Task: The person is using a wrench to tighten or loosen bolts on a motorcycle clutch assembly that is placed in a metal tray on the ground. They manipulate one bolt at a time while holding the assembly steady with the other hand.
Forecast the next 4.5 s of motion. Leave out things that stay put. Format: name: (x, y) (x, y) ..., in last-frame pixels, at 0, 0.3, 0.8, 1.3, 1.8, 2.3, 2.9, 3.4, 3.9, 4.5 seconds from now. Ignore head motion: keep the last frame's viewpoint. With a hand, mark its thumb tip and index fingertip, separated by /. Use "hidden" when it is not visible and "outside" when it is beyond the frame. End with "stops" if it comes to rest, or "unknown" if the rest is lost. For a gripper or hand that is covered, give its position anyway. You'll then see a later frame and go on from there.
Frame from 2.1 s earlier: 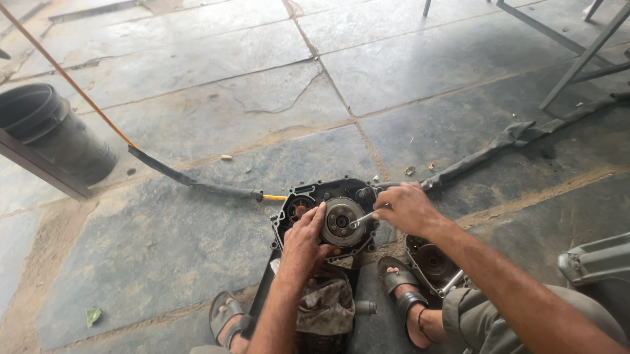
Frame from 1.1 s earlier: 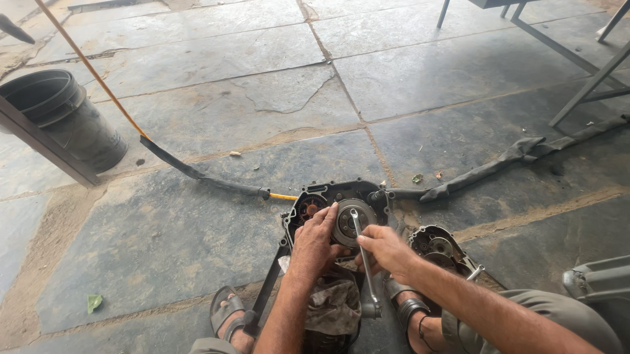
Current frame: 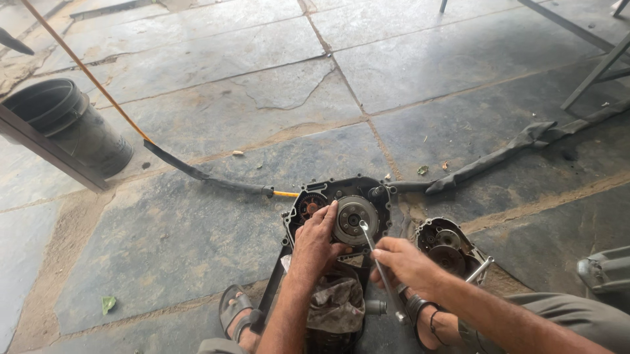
silver ring wrench: (382, 270) (364, 291) (358, 280) (400, 218) (376, 270) (409, 213) (371, 257) (404, 202) (369, 253) (396, 208)
right hand: (376, 252)/(372, 260) (361, 269)/(357, 277) (359, 255)/(352, 265) (388, 221)/(388, 220) (375, 250)/(369, 259) (392, 214)/(395, 213) (370, 238)/(365, 249) (386, 206)/(386, 207) (364, 236)/(362, 240) (379, 209)/(382, 213)

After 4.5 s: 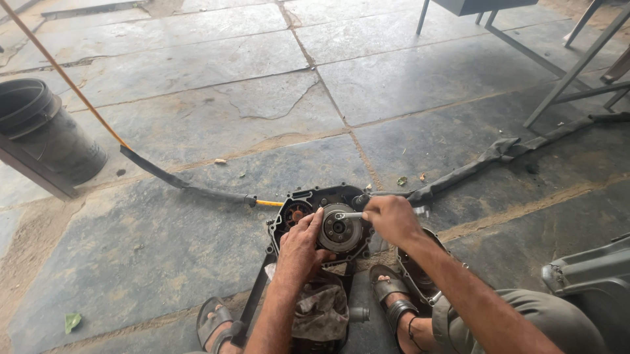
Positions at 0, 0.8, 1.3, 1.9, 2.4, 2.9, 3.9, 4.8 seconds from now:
silver ring wrench: (380, 213) outside outside hidden hidden hidden outside hidden
left hand: (332, 260)/(320, 209) (314, 257)/(315, 233) outside (337, 231)/(328, 208) (320, 241)/(306, 217) (326, 238)/(313, 214) stops
right hand: (364, 215)/(367, 219) outside outside outside outside outside outside outside

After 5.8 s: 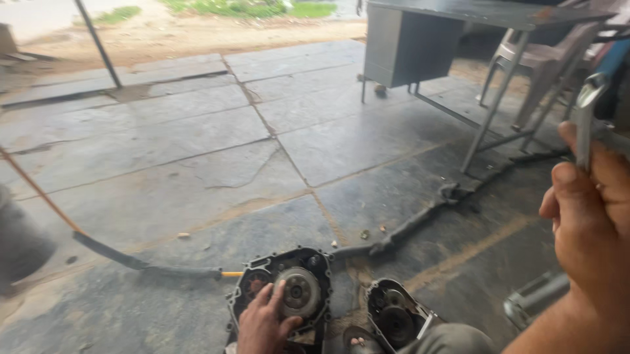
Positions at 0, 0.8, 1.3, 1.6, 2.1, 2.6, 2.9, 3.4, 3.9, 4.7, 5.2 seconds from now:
silver ring wrench: hidden (330, 261) (322, 331) (306, 340) (308, 337) (326, 261) (323, 334) outside (327, 326) outside (346, 290)
left hand: (297, 318)/(280, 276) (299, 327)/(279, 279) (294, 330)/(272, 286) (291, 327)/(273, 287) (292, 328)/(273, 287) stops

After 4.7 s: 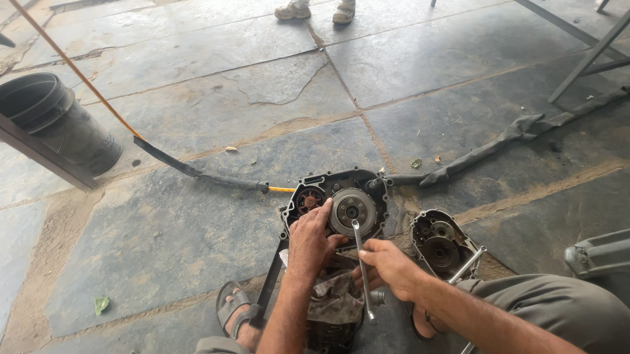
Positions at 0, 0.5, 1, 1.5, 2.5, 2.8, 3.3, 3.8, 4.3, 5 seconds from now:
silver ring wrench: (363, 269) (401, 214) (375, 261) (406, 218) (406, 204) (396, 209) (368, 242) (369, 245) (353, 250) (365, 255)
right hand: (363, 250)/(356, 256) (386, 218)/(387, 218) (373, 244)/(368, 251) (393, 220)/(391, 223) (391, 207)/(388, 208) (386, 207)/(383, 209) (362, 224)/(358, 229) (362, 229)/(360, 233) (352, 231)/(346, 240) (358, 247)/(354, 251)

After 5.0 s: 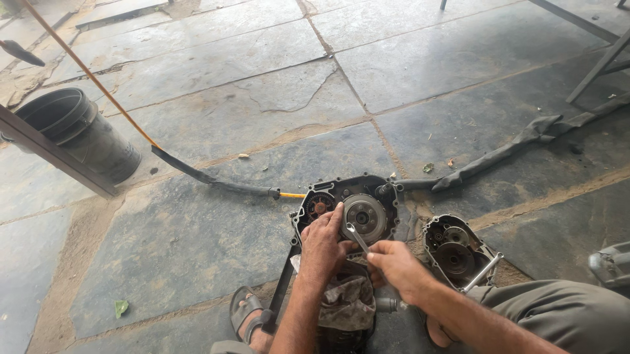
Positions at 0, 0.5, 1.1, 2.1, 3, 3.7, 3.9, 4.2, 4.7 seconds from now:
silver ring wrench: (374, 262) (356, 272) (400, 225) (402, 249) (372, 268) (394, 252) (379, 260) (383, 258) (403, 217)
right hand: (368, 254)/(364, 258) (357, 255)/(349, 264) (389, 229)/(395, 227) (390, 248)/(390, 253) (374, 251)/(365, 257) (389, 238)/(386, 243) (378, 243)/(373, 247) (381, 240)/(375, 244) (397, 212)/(396, 211)

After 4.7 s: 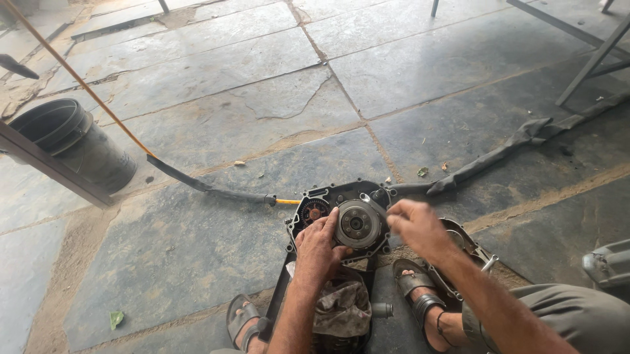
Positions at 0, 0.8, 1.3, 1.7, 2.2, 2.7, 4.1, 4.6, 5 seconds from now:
silver ring wrench: (397, 222) (353, 259) (386, 224) (353, 267) (389, 220) (367, 276) (371, 282) (380, 272) (413, 225)
right hand: (391, 217)/(389, 216) (355, 241)/(351, 250) (382, 222)/(382, 228) (354, 250)/(347, 255) (379, 220)/(384, 219) (365, 263)/(361, 268) (370, 270)/(367, 273) (373, 266)/(372, 275) (405, 225)/(403, 227)

